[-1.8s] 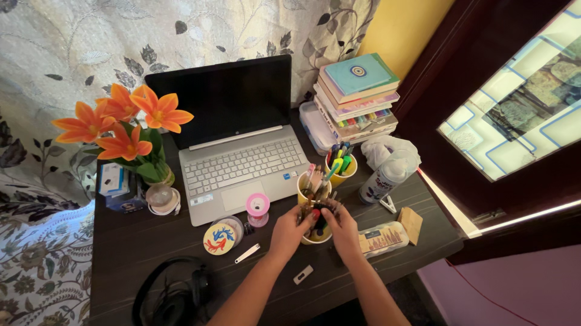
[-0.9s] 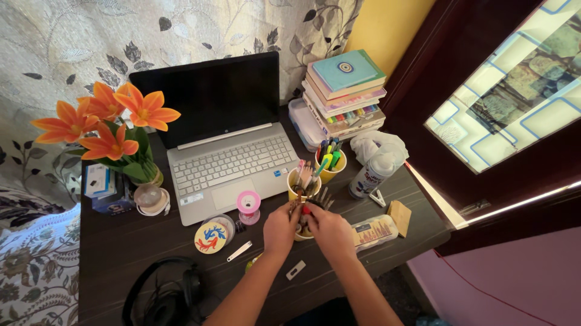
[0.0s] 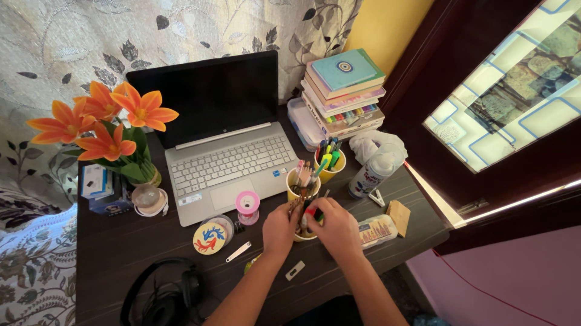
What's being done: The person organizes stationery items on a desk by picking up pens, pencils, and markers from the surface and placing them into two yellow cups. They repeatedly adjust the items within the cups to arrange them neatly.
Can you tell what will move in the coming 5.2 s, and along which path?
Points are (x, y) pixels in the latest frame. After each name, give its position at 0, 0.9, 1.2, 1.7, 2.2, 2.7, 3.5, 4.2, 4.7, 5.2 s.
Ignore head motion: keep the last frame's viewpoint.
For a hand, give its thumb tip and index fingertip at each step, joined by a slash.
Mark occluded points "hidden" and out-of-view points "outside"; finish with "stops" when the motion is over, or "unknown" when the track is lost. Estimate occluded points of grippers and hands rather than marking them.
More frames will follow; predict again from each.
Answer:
red-capped marker: (310, 214) (304, 233) stops
left hand: (300, 206)/(298, 205) (299, 206)/(297, 203) (300, 206)/(297, 204) (299, 207)/(298, 203) (300, 214)/(296, 203) (307, 221)/(298, 203) (311, 227)/(304, 207) (311, 228)/(305, 211) (300, 220)/(301, 206) (301, 211)/(302, 203)
right hand: (307, 216)/(314, 210) (307, 231)/(306, 229) (304, 230)/(302, 231) (300, 231)/(302, 231) (325, 209)/(333, 210) (316, 222)/(321, 216) (310, 222)/(317, 217) (311, 222)/(315, 214) (314, 218)/(317, 215) (315, 212)/(316, 211)

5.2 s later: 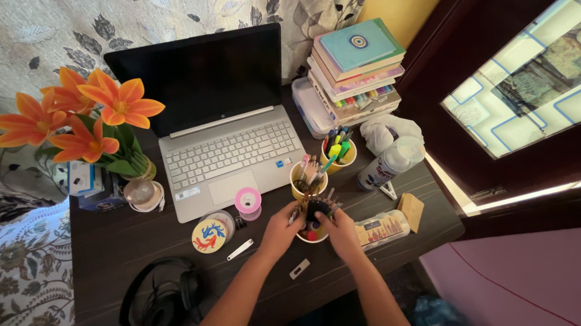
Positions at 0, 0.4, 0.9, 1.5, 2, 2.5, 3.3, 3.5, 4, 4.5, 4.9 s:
left hand: (304, 215)/(304, 204) (302, 213)/(302, 206) (302, 216)/(301, 210) (301, 218)/(300, 210) (301, 218)/(301, 210) (301, 216)/(301, 212) (299, 216)/(303, 206) (302, 217)/(306, 209) (304, 226)/(299, 204) (303, 236)/(297, 210) (300, 235)/(297, 210)
right hand: (319, 214)/(320, 211) (316, 213)/(317, 207) (316, 216)/(319, 205) (316, 217)/(318, 208) (316, 217)/(319, 212) (316, 216)/(321, 213) (313, 219)/(319, 214) (311, 220)/(322, 217) (316, 229)/(319, 211) (312, 233)/(312, 217) (315, 233)/(309, 221)

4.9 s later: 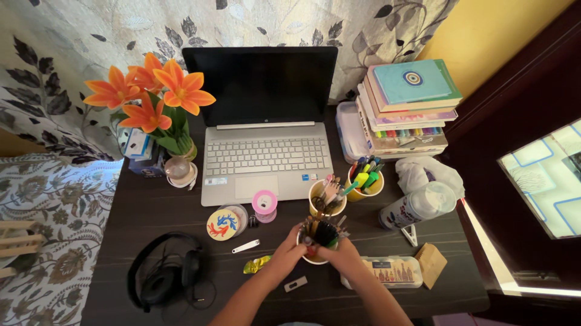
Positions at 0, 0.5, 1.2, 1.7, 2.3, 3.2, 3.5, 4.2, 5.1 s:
left hand: (304, 247)/(308, 222) (311, 251)/(309, 218) (308, 248)/(307, 228) (303, 247)/(306, 231) (302, 240)/(307, 234) (300, 241)/(306, 232) (301, 240)/(307, 236) (300, 240)/(308, 237) (301, 241)/(307, 227)
right hand: (319, 249)/(317, 236) (316, 251)/(315, 236) (316, 251)/(321, 226) (333, 249)/(343, 228) (332, 247)/(332, 238) (305, 254)/(305, 258) (299, 259)/(300, 259) (301, 262)/(301, 255) (308, 259)/(307, 259)

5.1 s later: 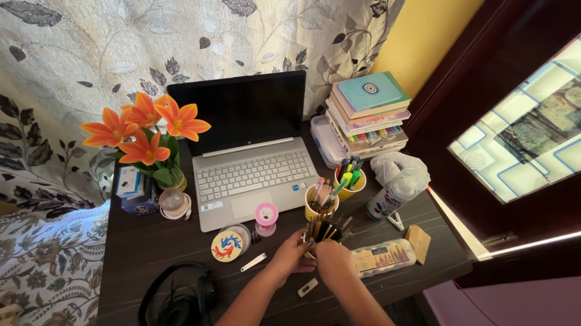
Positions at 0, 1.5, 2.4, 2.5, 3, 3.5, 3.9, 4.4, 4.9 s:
right hand: (320, 257)/(319, 257) (328, 228)/(330, 225) (325, 252)/(319, 252) (325, 251)/(321, 251) (332, 254)/(319, 248) (359, 255)/(358, 250) (334, 252)/(344, 245) (330, 244)/(339, 240) (333, 247)/(337, 236)

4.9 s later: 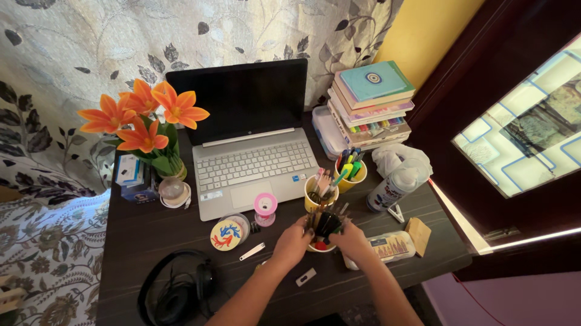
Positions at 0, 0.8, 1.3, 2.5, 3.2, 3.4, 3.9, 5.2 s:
left hand: (311, 231)/(309, 217) (311, 231)/(309, 217) (311, 232)/(309, 216) (318, 229)/(314, 219) (312, 226)/(310, 215) (313, 228)/(310, 221) (321, 228)/(318, 221) (325, 218)/(319, 214)
right hand: (332, 238)/(337, 227) (321, 229)/(332, 223) (322, 227)/(329, 222) (327, 225)/(336, 232) (323, 228)/(332, 229) (324, 229)/(335, 232) (330, 229)/(340, 231) (326, 222)/(333, 223)

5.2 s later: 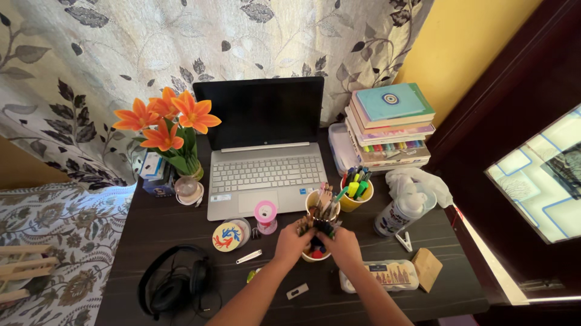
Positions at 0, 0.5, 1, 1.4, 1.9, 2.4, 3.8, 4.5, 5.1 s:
right hand: (319, 233)/(328, 236) (320, 231)/(328, 234) (321, 231)/(329, 235) (321, 232)/(328, 233) (321, 232)/(329, 235) (331, 240)/(336, 224) (337, 255)/(324, 241) (332, 257)/(322, 240) (332, 251)/(324, 242)

